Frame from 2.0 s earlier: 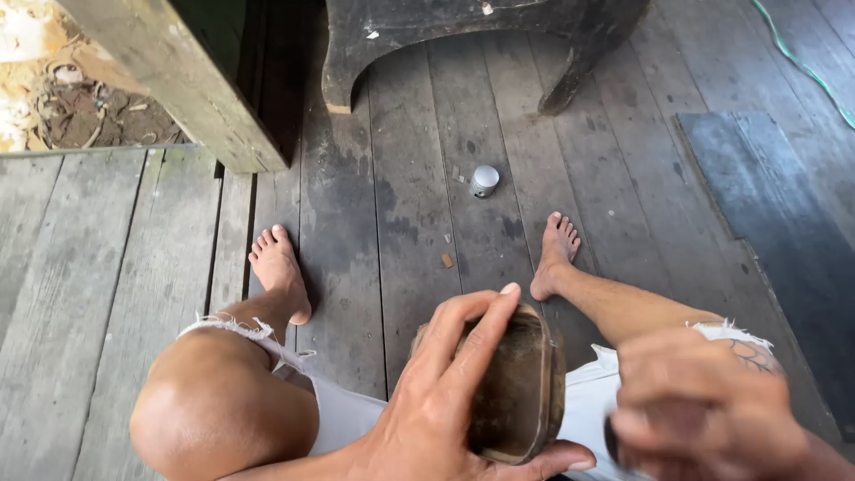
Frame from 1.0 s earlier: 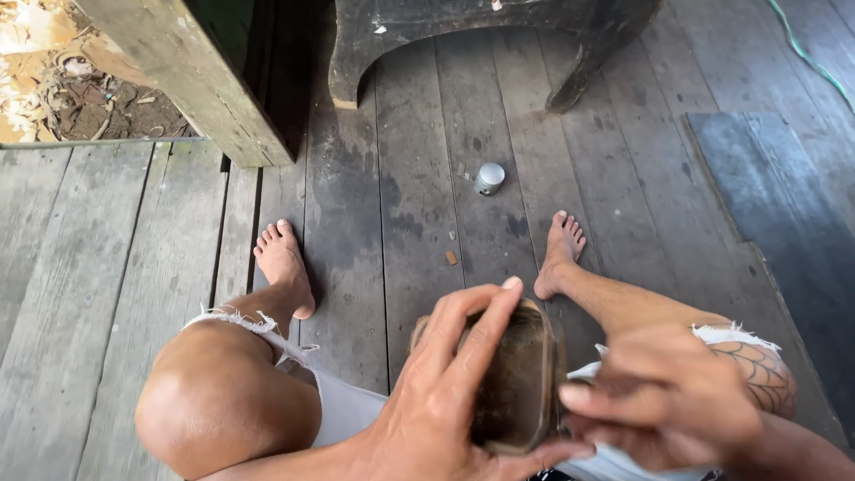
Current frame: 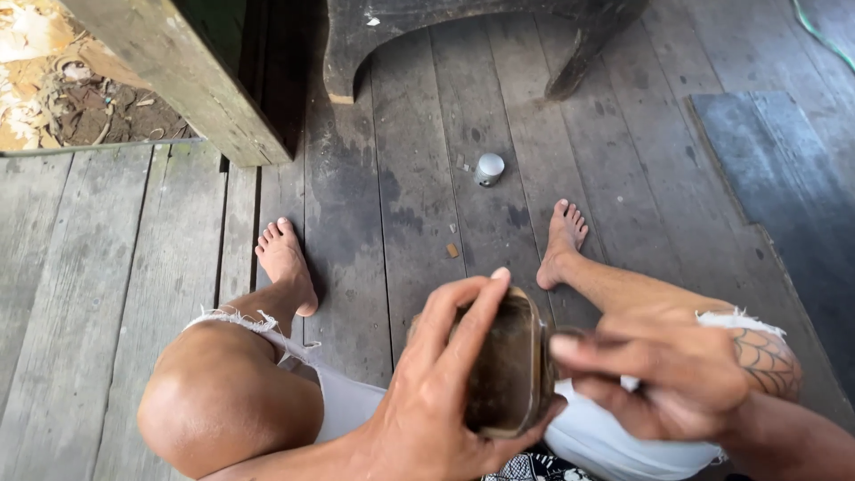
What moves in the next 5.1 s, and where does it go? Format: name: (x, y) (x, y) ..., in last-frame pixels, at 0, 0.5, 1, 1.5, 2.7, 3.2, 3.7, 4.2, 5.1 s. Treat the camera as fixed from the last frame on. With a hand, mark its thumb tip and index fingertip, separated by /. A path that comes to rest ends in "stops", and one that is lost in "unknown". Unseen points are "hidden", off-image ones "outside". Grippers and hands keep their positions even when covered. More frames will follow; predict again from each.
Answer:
brown rounded rectangular metal cover: (500, 363) (505, 379) (499, 387) (504, 390) (504, 374) (504, 370) (499, 368) (505, 376) (501, 376)
rolled reddish-brown sandpaper: (590, 361) (627, 416) (614, 261) (630, 347) (606, 370) (592, 392) (614, 383) (606, 351) (586, 371)
left hand: (549, 407)/(504, 278) (531, 416)/(511, 287) (561, 419)/(505, 293) (564, 422)/(512, 296) (556, 415)/(514, 288) (551, 413)/(515, 283) (554, 408)/(510, 281) (562, 421)/(516, 286) (560, 408)/(511, 287)
right hand: (573, 375)/(567, 345) (583, 405)/(599, 411) (581, 279)/(579, 243) (607, 356)/(602, 326) (590, 379)/(573, 355) (564, 424)/(548, 390) (594, 403)/(580, 380) (589, 366)/(578, 330) (568, 397)/(554, 364)

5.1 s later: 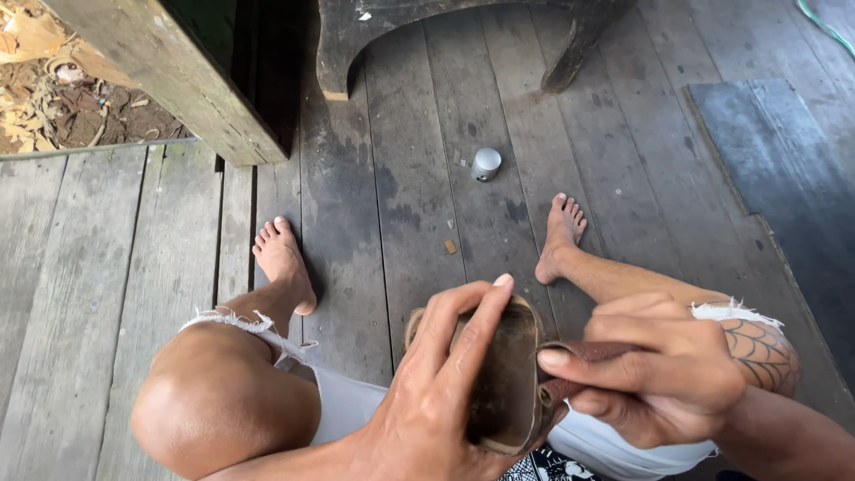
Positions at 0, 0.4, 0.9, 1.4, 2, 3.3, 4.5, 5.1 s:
rolled reddish-brown sandpaper: (584, 367) (592, 373) (598, 347) (653, 265) (601, 417) (607, 345) (588, 326) (579, 393)
left hand: (558, 406)/(507, 283) (552, 409)/(513, 287) (561, 418)/(516, 290) (565, 436)/(524, 291) (545, 438)/(527, 294) (557, 422)/(515, 290) (558, 420)/(517, 288) (546, 409)/(517, 286)
right hand: (566, 394)/(551, 361) (573, 402)/(559, 370) (573, 365)/(557, 340) (626, 277)/(630, 245) (572, 434)/(562, 415) (586, 362)/(575, 330) (571, 355)/(561, 314) (560, 415)/(539, 392)

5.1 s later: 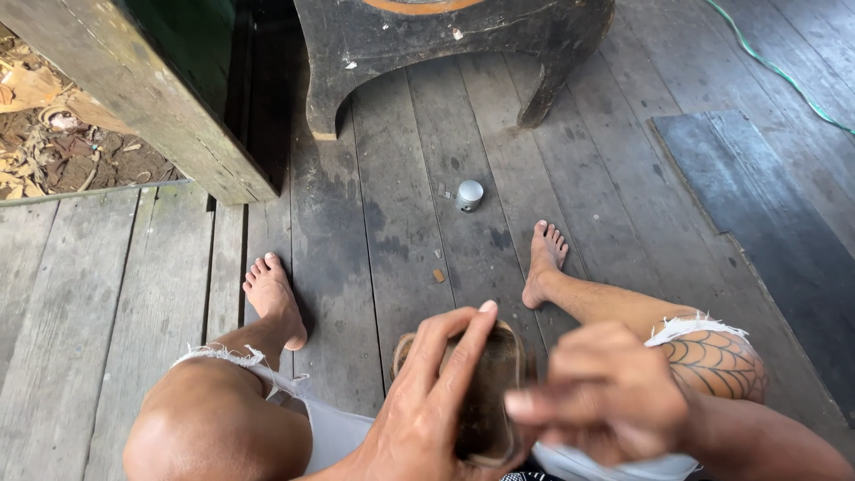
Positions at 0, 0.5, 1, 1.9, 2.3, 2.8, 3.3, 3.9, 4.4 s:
rolled reddish-brown sandpaper: (554, 406) (553, 377) (558, 345) (547, 356) (538, 363) (543, 408) (539, 373) (547, 399) (546, 402)
right hand: (538, 428)/(516, 407) (536, 402)/(523, 371) (540, 373)/(528, 334) (529, 375)/(513, 342) (528, 388)/(516, 354) (534, 440)/(508, 408) (528, 417)/(510, 352) (557, 437)/(518, 386) (541, 428)/(514, 390)

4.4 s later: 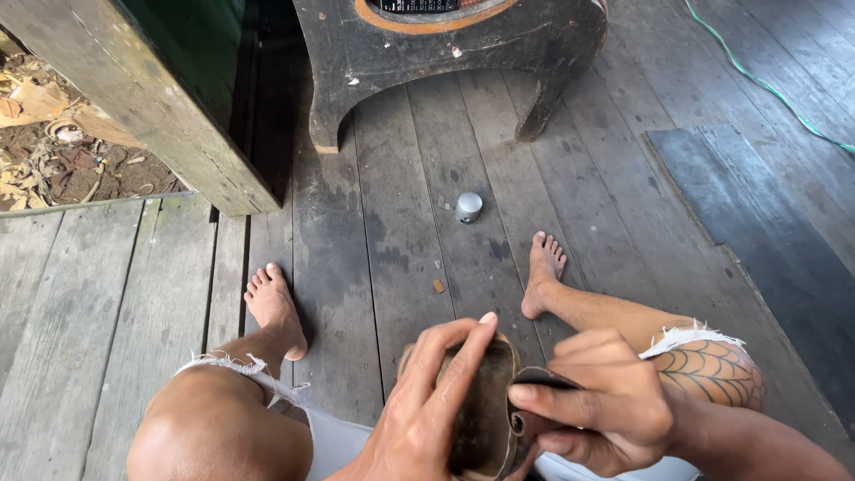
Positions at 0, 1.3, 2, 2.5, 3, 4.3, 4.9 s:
rolled reddish-brown sandpaper: (544, 408) (539, 403) (541, 423) (539, 440) (540, 437) (547, 399) (550, 375)
left hand: (529, 439)/(494, 324) (526, 437)/(483, 319) (530, 453)/(494, 326) (523, 455)/(490, 326) (523, 446)/(492, 328) stops
right hand: (540, 433)/(512, 395) (553, 434)/(511, 397) (545, 445)/(506, 403) (553, 463)/(507, 421) (554, 456)/(507, 421) (559, 429)/(516, 389) (549, 409)/(528, 364)

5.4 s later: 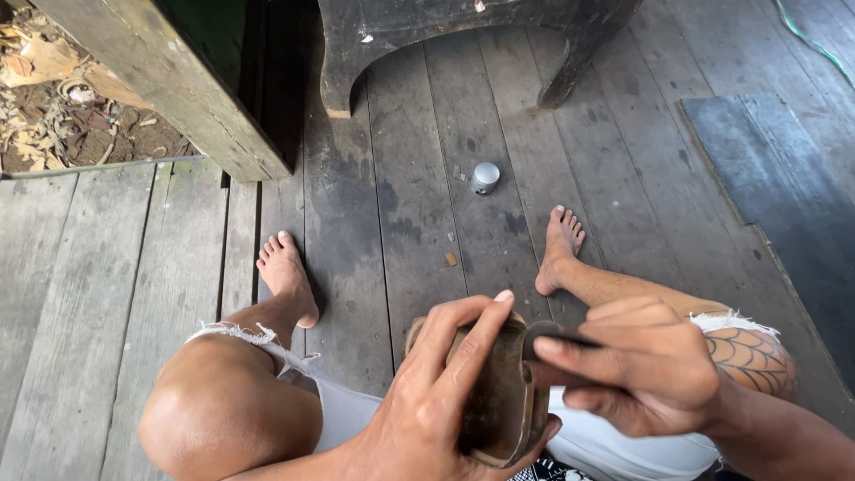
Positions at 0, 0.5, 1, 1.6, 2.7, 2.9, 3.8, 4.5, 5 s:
brown rounded rectangular metal cover: (492, 389) (491, 386) (491, 387) (490, 387) (497, 382) (495, 380) (489, 364) stops
rolled reddish-brown sandpaper: (564, 359) (563, 373) (562, 397) (561, 370) (565, 319) (565, 344) (560, 336) (563, 358) (606, 251)
left hand: (545, 425)/(508, 300) (543, 424)/(509, 297) (541, 431)/(509, 301) (542, 423)/(505, 299) (543, 426)/(511, 300) (546, 425)/(515, 295) (533, 419)/(506, 282) (530, 427)/(508, 289) (547, 412)/(508, 280)
right hand: (560, 401)/(543, 350) (562, 410)/(542, 361) (560, 426)/(539, 382) (556, 406)/(541, 358) (567, 349)/(546, 312) (558, 368)/(551, 341) (581, 351)/(578, 373) (590, 384)/(577, 398) (604, 279)/(631, 229)

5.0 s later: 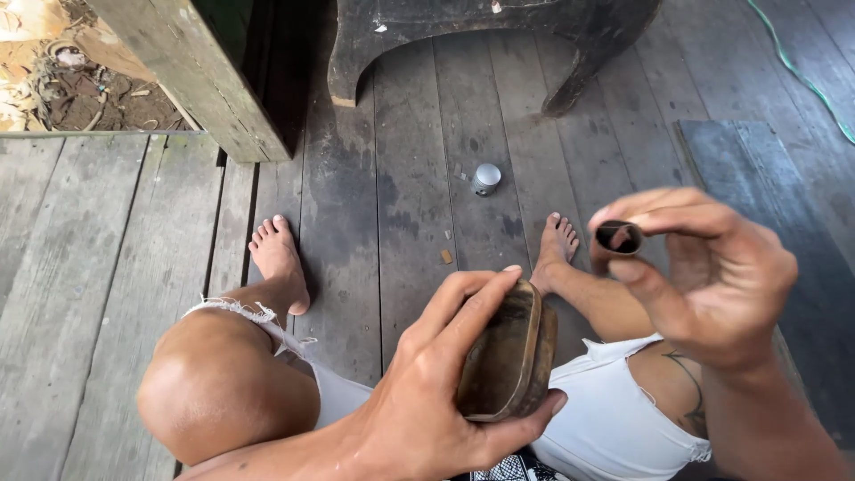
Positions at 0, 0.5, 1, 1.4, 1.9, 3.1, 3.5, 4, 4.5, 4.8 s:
brown rounded rectangular metal cover: (502, 351) (506, 358) (508, 361) (512, 370) (515, 365) (508, 357) (499, 347) (496, 361) (505, 375) (501, 378)
rolled reddish-brown sandpaper: (616, 247) (564, 297) (557, 295) (564, 281) (574, 282) (592, 279) (595, 371) (589, 283) (599, 293) (638, 316)
left hand: (553, 401)/(522, 268) (554, 410)/(525, 275) (557, 412)/(526, 274) (558, 423)/(537, 271) (556, 430)/(526, 274) (550, 415)/(515, 263) (530, 401)/(508, 269) (544, 409)/(511, 271) (504, 360)/(532, 302) (557, 418)/(514, 288)
right hand: (611, 275)/(643, 226) (591, 295)/(579, 286) (585, 298)/(569, 268) (574, 280)/(588, 254) (586, 274)/(610, 289) (574, 303)/(553, 268) (548, 384)/(535, 363) (564, 310)/(548, 269) (575, 324)/(559, 284) (600, 335)/(606, 284)

